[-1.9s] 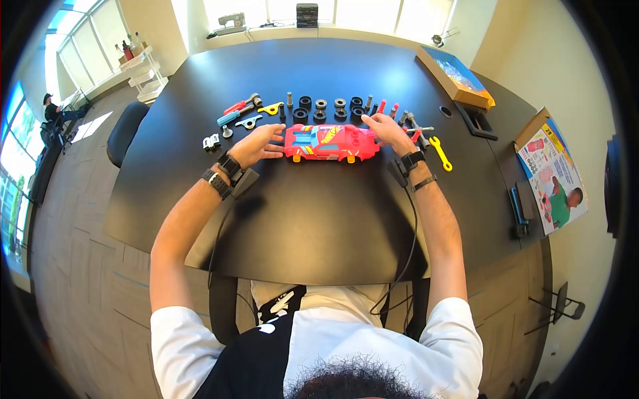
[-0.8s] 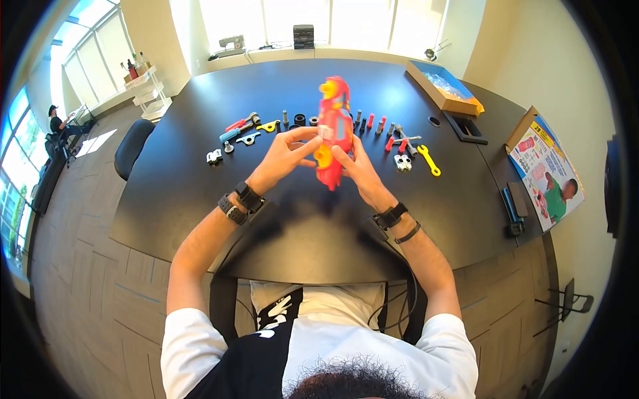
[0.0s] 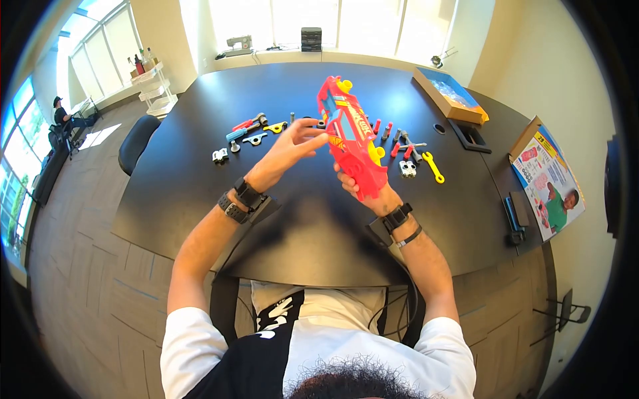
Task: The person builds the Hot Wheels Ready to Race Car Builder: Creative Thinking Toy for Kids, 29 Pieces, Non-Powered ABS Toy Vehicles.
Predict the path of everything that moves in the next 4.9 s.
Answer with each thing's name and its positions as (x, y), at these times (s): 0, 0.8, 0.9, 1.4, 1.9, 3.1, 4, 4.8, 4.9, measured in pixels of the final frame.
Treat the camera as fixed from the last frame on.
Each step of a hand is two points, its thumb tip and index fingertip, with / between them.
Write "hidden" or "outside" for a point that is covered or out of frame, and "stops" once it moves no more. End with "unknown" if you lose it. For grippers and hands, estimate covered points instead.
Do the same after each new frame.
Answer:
red toy car body: (351, 137) (342, 148) (343, 147) (354, 146) (351, 151) stops
black toy tire: (300, 134) (300, 134) (300, 134) (300, 134) (302, 136) (322, 154) (342, 161) stops
left hand: (321, 128)/(323, 122) (327, 142)/(329, 145) (329, 145)/(330, 149) (287, 133)/(285, 138) (296, 141)/(298, 131) (321, 158)/(316, 148) (324, 157)/(317, 131) (288, 128)/(281, 122) (290, 128)/(284, 124)

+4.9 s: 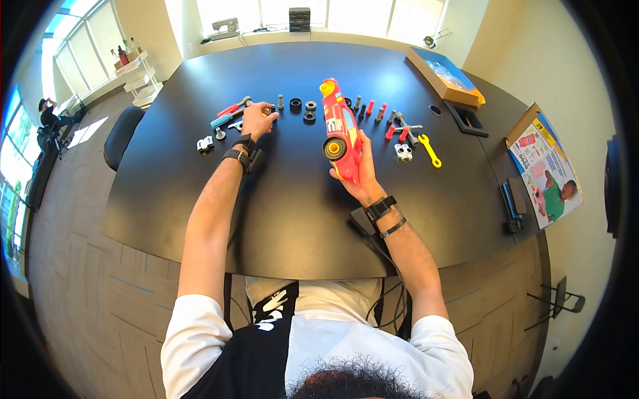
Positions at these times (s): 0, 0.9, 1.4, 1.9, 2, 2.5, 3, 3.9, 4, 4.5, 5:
black wheel rim: (310, 118) (310, 118) (310, 117) (327, 123) (331, 132) (339, 145) stops
black toy bolt: (272, 110) hidden hidden (294, 128) (295, 136) (304, 146) (306, 147) (305, 147) (304, 147) (309, 149) (305, 137)
left hand: (278, 111)/(271, 106) (279, 98)/(276, 99) (315, 120)/(304, 110) (319, 131)/(321, 111) (322, 142)/(325, 119) (332, 153)/(333, 129) (335, 155)/(336, 130) (330, 158)/(334, 137) (329, 158)/(336, 137) (323, 156)/(343, 135) (302, 134)/(304, 131)

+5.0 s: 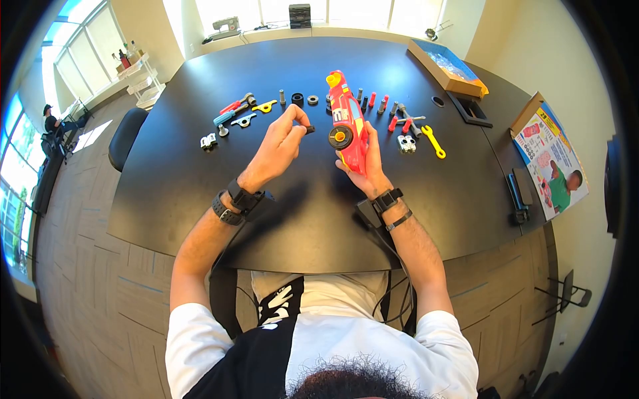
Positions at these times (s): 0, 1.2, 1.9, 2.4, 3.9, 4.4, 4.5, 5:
black toy bolt: (307, 130) (328, 135) (324, 133) (319, 193) (328, 139) stops
left hand: (303, 127)/(305, 123) (333, 147)/(330, 115) (311, 134)/(312, 119) (315, 138)/(307, 130) (328, 142)/(323, 126) (333, 144)/(336, 127) (328, 141)/(333, 121) (336, 142)/(341, 117)

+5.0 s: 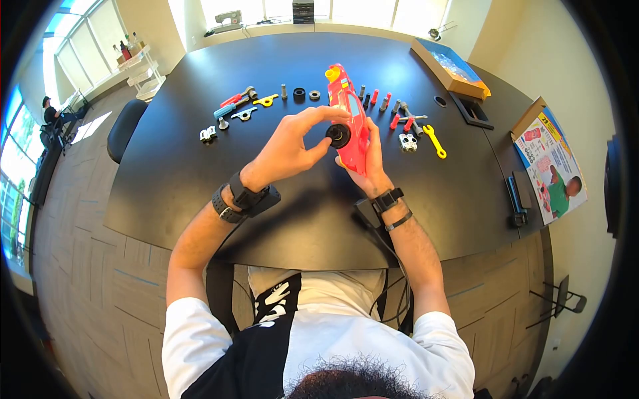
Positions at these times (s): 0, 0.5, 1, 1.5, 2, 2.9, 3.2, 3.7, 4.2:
black toy tire: (338, 136) (340, 135) (338, 137) (338, 137) (340, 137) (343, 136) (345, 135) (339, 140) (333, 153)
black toy tire: (300, 95) (300, 95) (300, 95) (300, 95) (300, 95) (300, 93) (300, 101) (288, 95) (315, 78)
black wheel rim: (337, 136) (339, 135) (337, 137) (338, 137) (338, 137) (341, 136) (343, 135) (337, 140) (331, 153)
black toy bolt: (334, 134) (335, 134) (333, 137) (333, 135) (336, 136) (338, 136) (340, 134) (335, 140) (329, 153)
left hand: (338, 139)/(343, 114) (328, 135)/(335, 122) (340, 141)/(345, 126) (332, 138)/(329, 127) (339, 155)/(330, 134) (301, 99)/(300, 86) (299, 106)/(295, 102) (297, 94)/(284, 83) (317, 81)/(313, 62)

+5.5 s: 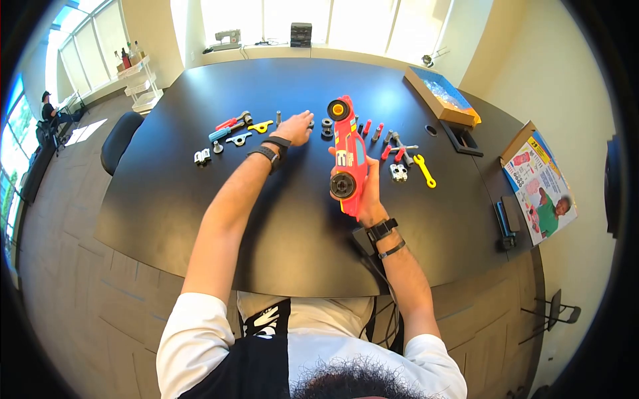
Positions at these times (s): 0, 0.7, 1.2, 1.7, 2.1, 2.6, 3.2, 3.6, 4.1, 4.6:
gray wheel rim: (310, 123) (306, 105) (332, 111) (333, 111) (333, 111) (333, 112) (332, 111) (330, 112) (331, 115) (346, 106)
left hand: (308, 128)/(311, 112) (308, 108)/(304, 95) (331, 118)/(337, 96) (333, 117)/(339, 95) (330, 115)/(333, 97) (322, 113)/(339, 96) (319, 104)/(331, 96) (328, 115)/(334, 98) (323, 115)/(339, 100) (313, 127)/(303, 124)

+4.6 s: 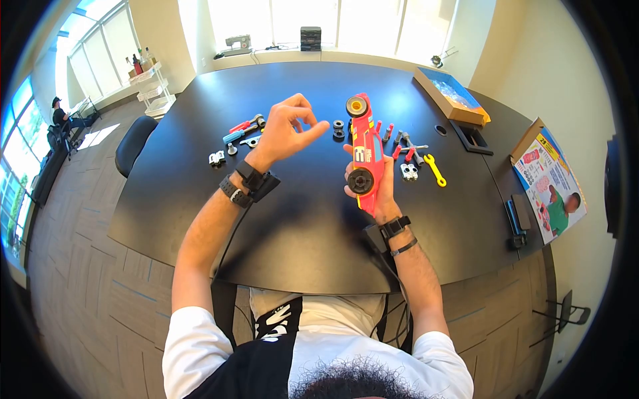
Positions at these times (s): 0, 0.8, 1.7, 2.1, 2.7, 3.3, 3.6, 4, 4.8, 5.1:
black toy tire: (356, 107) (355, 106) (348, 109) (344, 110) (347, 109) (343, 110) (344, 110) (344, 111) (350, 108) (349, 105)
gray wheel rim: (356, 107) (354, 105) (347, 109) (343, 110) (346, 108) (342, 110) (343, 110) (344, 111) (349, 107) (348, 104)
gray toy bolt: hidden (292, 123) (340, 104) (342, 108) (344, 107) (341, 109) (342, 109) (342, 110) (348, 106) (347, 103)
left hand: (325, 126)/(315, 124) (293, 115)/(288, 114) (342, 104)/(337, 95) (351, 118)/(355, 82) (331, 103)/(331, 88) (342, 113)/(343, 101) (342, 112)/(342, 99) (344, 117)/(340, 104) (339, 133)/(322, 122) (344, 126)/(327, 136)

